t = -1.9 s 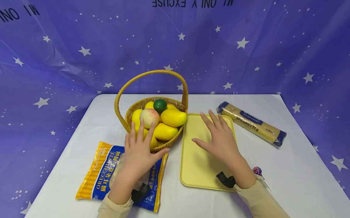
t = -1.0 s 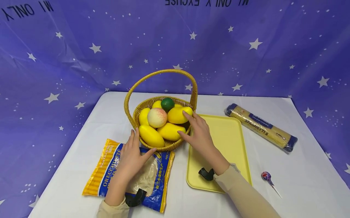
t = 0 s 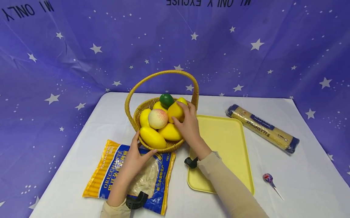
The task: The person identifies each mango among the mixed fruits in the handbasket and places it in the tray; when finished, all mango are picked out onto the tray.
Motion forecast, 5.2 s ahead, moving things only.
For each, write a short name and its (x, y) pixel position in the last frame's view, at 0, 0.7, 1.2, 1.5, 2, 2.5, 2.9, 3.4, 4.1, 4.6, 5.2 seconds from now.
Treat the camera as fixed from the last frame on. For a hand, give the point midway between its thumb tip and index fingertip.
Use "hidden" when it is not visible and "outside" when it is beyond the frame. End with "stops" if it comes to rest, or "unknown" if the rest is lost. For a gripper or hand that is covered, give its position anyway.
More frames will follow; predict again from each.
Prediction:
yellow mango: (177, 110) (209, 116) (199, 127) stops
right hand: (174, 109) (210, 113) (201, 118) (203, 118) (203, 119) (203, 121) (204, 111) (180, 111) (173, 112) (173, 112) (178, 107)

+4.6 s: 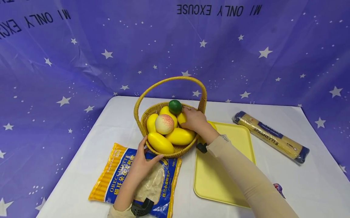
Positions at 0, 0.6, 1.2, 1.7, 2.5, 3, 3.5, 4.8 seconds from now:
yellow mango: (183, 118) (187, 113) (213, 118) (229, 131) (224, 133) (224, 133) (226, 133) (228, 136)
right hand: (180, 117) (185, 112) (212, 115) (229, 125) (226, 128) (226, 128) (227, 127) (186, 131)

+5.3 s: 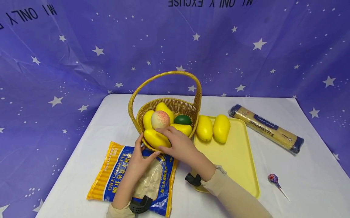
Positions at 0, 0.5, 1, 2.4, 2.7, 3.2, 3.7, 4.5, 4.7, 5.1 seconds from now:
yellow mango: (156, 139) (156, 139) (155, 139) (223, 117) (238, 122) (242, 131) stops
right hand: (156, 139) (151, 139) (151, 139) (226, 112) (242, 116) (248, 124) (243, 123) (249, 124) (251, 120) (243, 112)

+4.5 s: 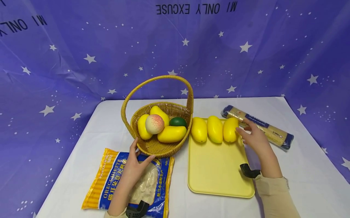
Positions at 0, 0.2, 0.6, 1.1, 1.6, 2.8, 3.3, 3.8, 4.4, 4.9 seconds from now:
yellow mango: (172, 134) (172, 134) (172, 134) (172, 134) (172, 134) (168, 137) (169, 135) (180, 126) (201, 146) (201, 154)
right hand: (240, 123) (242, 119) (233, 112) (197, 111) (170, 121) (167, 137) (168, 136) (179, 126) (201, 143) (200, 149)

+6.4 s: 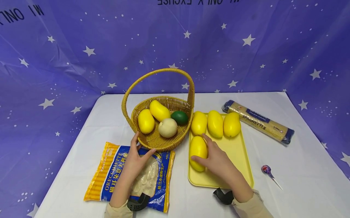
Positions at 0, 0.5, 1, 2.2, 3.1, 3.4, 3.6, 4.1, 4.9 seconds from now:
yellow mango: (160, 111) (160, 111) (160, 111) (157, 110) (161, 103) (164, 102) (168, 104) (194, 110) (222, 146)
right hand: (196, 146) (201, 135) (172, 112) (155, 108) (160, 100) (165, 98) (170, 100) (198, 107) (228, 143)

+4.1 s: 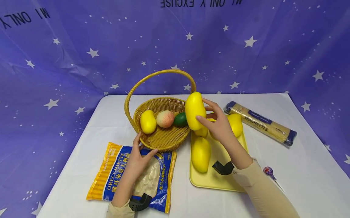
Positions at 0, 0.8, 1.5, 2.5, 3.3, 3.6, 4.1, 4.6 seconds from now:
yellow mango: (195, 111) (224, 147) (221, 154) stops
right hand: (199, 108) (229, 144) (224, 149) (221, 149) (222, 140) (200, 129) (158, 126) (148, 121)

